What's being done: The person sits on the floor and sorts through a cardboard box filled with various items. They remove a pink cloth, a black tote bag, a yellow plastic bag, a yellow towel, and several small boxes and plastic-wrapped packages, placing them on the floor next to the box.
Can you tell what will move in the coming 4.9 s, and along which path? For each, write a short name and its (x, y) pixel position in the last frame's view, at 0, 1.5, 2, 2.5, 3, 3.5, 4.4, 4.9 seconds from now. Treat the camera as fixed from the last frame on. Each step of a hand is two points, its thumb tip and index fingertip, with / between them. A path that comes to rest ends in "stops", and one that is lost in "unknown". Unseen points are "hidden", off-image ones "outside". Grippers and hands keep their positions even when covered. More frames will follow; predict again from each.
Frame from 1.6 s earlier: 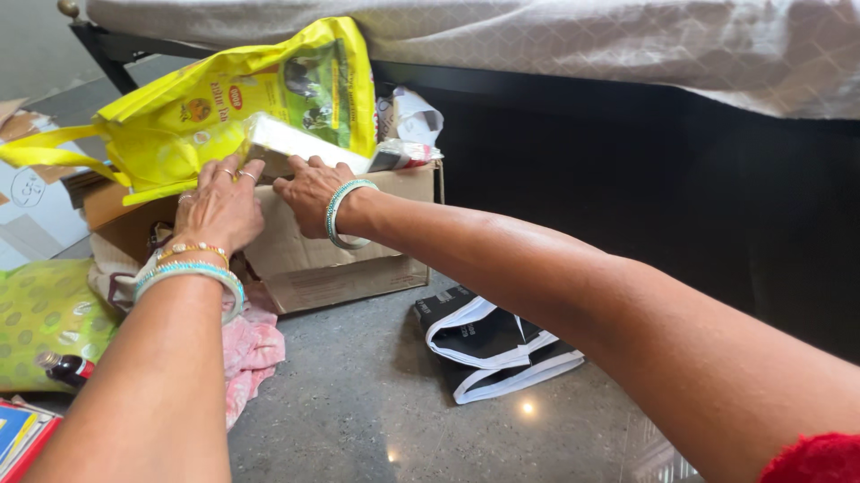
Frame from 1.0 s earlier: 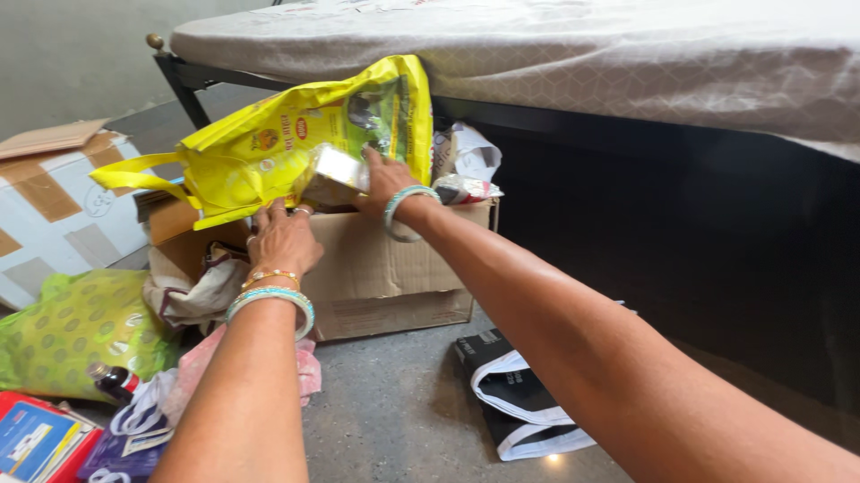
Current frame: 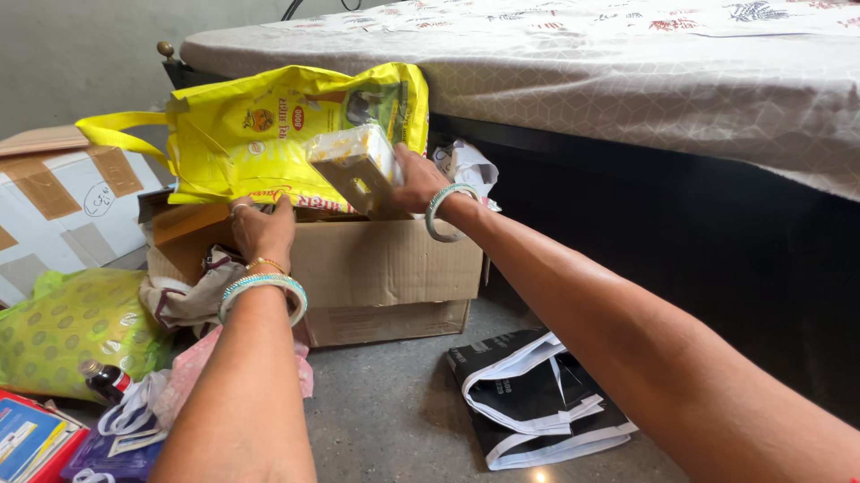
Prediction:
yellow plastic tote bag: (282, 131) (242, 59) (207, 145) (266, 200) (266, 211) (271, 262) (308, 346) (279, 339)
left hand: (285, 196)/(248, 200) outside (5, 43)/(8, 30) (156, 207)/(134, 211) (161, 234)/(160, 216) (164, 248)/(165, 233) (284, 292)/(293, 275) (247, 288)/(246, 272)
right hand: (392, 192)/(398, 165) (271, 119)/(289, 52) (291, 81)/(346, 57) (307, 105)/(334, 126) (342, 180)/(350, 170) (367, 189)/(360, 190) (336, 188)/(326, 177) (328, 265)/(334, 204)

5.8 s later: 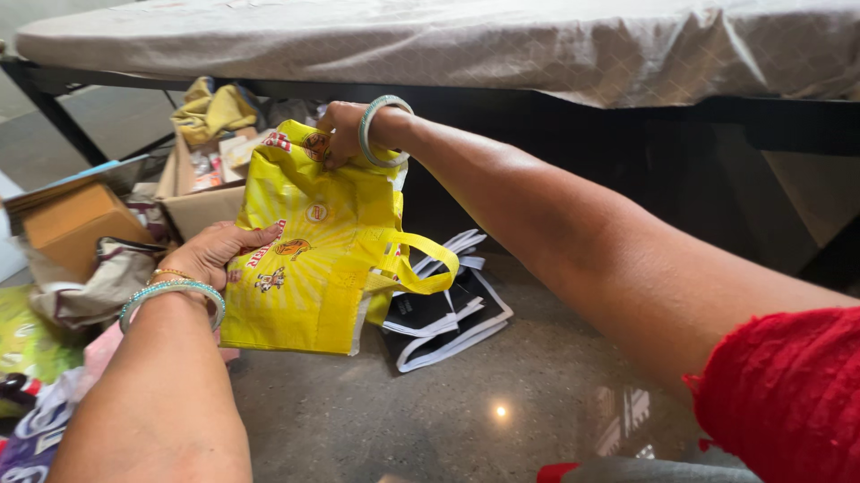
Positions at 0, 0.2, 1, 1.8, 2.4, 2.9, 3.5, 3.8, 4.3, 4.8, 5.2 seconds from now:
yellow plastic tote bag: (312, 248) (332, 252) (411, 259) (432, 290) (426, 295) (424, 289) (417, 287) (421, 282) (423, 269) stops
left hand: (278, 229)/(283, 237) (300, 231)/(306, 238) (384, 237)/(358, 239) (446, 297)/(415, 275) (441, 311)/(417, 282) (437, 303)/(413, 275) (435, 297)/(409, 272) (439, 292)/(411, 269) (440, 281)/(409, 266) stops
right hand: (328, 173)/(322, 150) (343, 188)/(346, 171) (431, 215)/(442, 203) (459, 256)/(472, 238) (434, 304)/(427, 280) (430, 297)/(421, 272) (434, 288)/(422, 267) (439, 283)/(427, 261) (434, 282)/(420, 261) (457, 283)/(447, 266) (413, 276)/(410, 259)

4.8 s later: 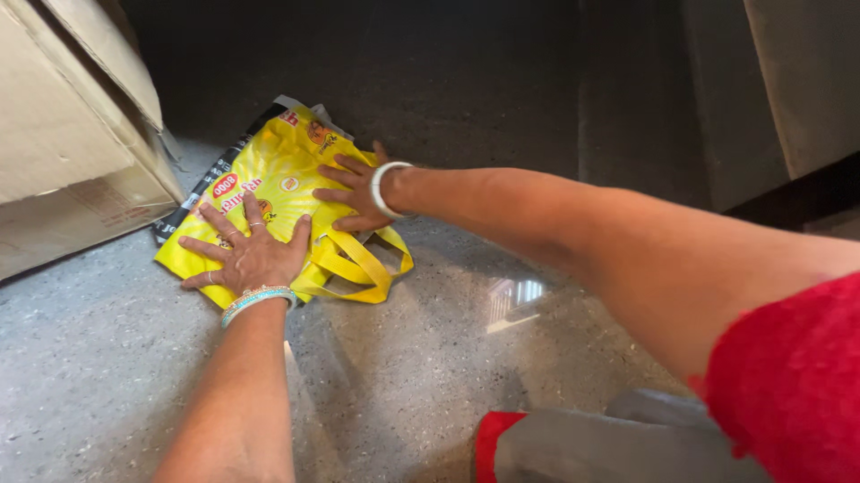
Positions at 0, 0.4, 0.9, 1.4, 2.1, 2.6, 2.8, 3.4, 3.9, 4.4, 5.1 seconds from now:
yellow plastic tote bag: (275, 201) (271, 203) (268, 208) (275, 209) (283, 232) (279, 231) (286, 224) (282, 217) (324, 212) (297, 188) (220, 270)
black tote bag with white trim: (222, 164) (222, 164) (222, 164) (222, 164) (222, 164) (222, 164) (222, 164) (208, 185) (233, 213) (263, 66) (265, 168)
left hand: (307, 218)/(246, 192) (303, 221)/(244, 190) (306, 219)/(245, 191) (280, 216)/(229, 188) (254, 214)/(209, 184) (285, 258)/(215, 195) (289, 253)/(217, 184) (271, 220)/(171, 193) (267, 223)/(264, 220) (279, 101)/(266, 89) (356, 175)/(351, 166)
right hand: (331, 225)/(315, 191) (255, 219)/(248, 183) (279, 203)/(270, 159) (300, 191)/(282, 169) (243, 188)/(242, 157) (335, 209)/(309, 138) (353, 209)/(317, 144) (344, 183)/(331, 160) (285, 165)/(338, 149) (328, 51)/(278, 87) (328, 215)/(327, 247)

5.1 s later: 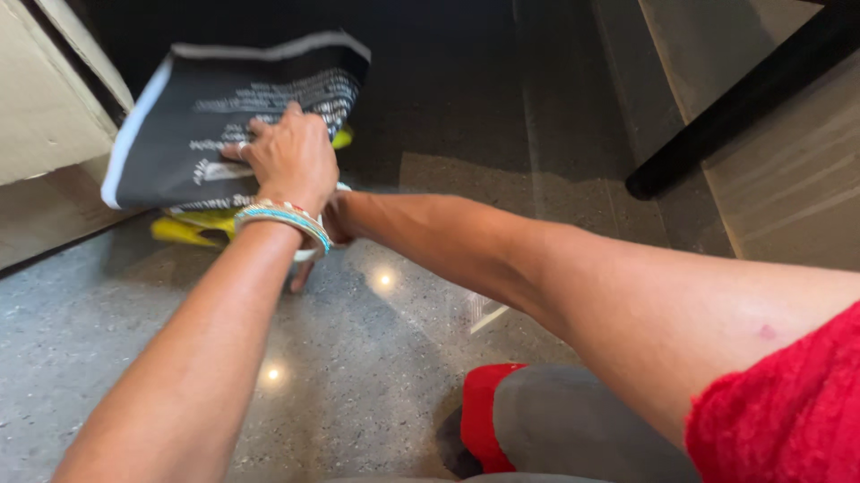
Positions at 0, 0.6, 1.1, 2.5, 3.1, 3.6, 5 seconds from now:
yellow plastic tote bag: (202, 225) (254, 287) (247, 283) (272, 269) stops
black tote bag with white trim: (235, 127) (281, 187) (268, 188) (273, 178) (271, 163) stops
open brown cardboard box: (47, 127) (47, 127) (47, 127) (47, 127) (47, 127) (47, 127) outside
left hand: (315, 144)/(311, 138) (374, 200)/(366, 197) (337, 211)/(298, 171) (322, 218)/(264, 162) (252, 180)/(188, 109) (157, 138)/(88, 27) outside
right hand: (295, 193)/(298, 227) (377, 194)/(396, 196) (269, 168)/(259, 142) (258, 157)/(276, 145) (203, 94)/(223, 96) outside/(125, 17) outside

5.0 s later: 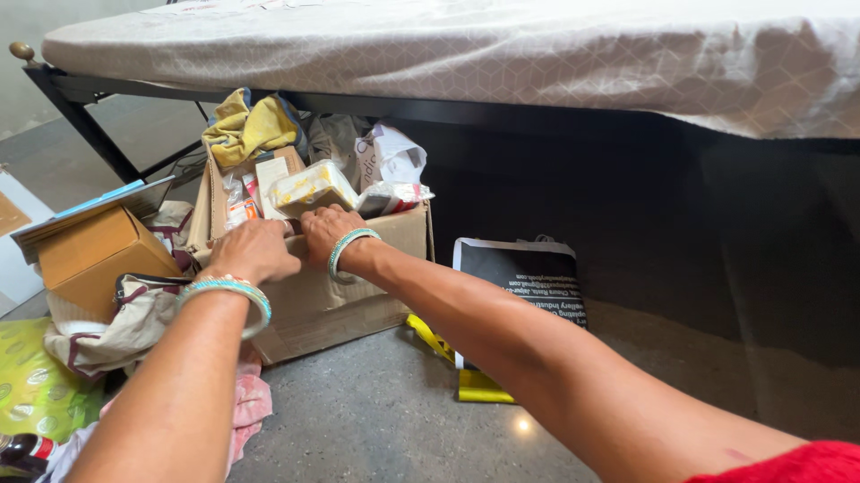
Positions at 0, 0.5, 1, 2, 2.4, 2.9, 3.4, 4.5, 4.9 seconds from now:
yellow and blue cloth: (251, 127) (251, 127) (251, 127) (249, 125) (240, 113) (240, 101) (249, 122) (221, 140) (206, 93)
left hand: (284, 263)/(284, 237) (289, 244)/(290, 250) (239, 176)/(237, 177) (240, 178)/(231, 145) (232, 179)/(212, 139) (252, 166)/(160, 123) (211, 152)/(211, 153) (185, 184)/(217, 185) (132, 173)/(141, 212)
right hand: (305, 260)/(313, 228) (315, 276)/(322, 243) (224, 229)/(243, 212) (271, 177)/(256, 161) (257, 116)/(267, 114) outside (208, 11)/outside (255, 149)/(254, 125) outside/(275, 5)

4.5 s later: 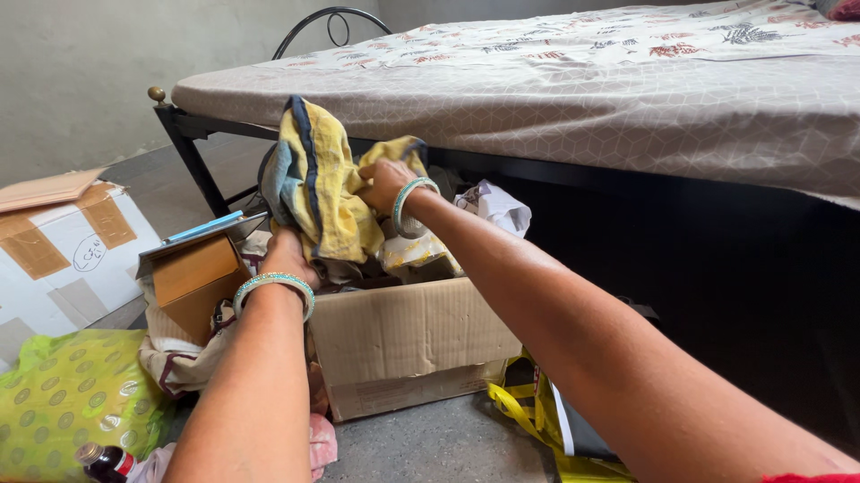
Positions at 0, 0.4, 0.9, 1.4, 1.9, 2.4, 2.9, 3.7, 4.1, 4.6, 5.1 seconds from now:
yellow and blue cloth: (329, 181) (328, 140) (338, 133) (357, 152) (298, 125) (243, 142) (226, 145) (324, 255) (332, 280) (301, 283) (297, 290)
left hand: (294, 219)/(318, 221) (256, 207)/(253, 242) (367, 190)/(279, 112) (284, 100)/(298, 107) (234, 55)/(150, 8) (177, 150)/(153, 158) outside/(50, 34) (201, 235)/(172, 237) (243, 232)/(174, 157) (150, 155)/(174, 147) (141, 149)/(167, 152)
right hand: (361, 192)/(360, 169) (396, 57)/(403, 67) (385, 33)/(381, 44) (312, 145)/(302, 55) outside outside unknown

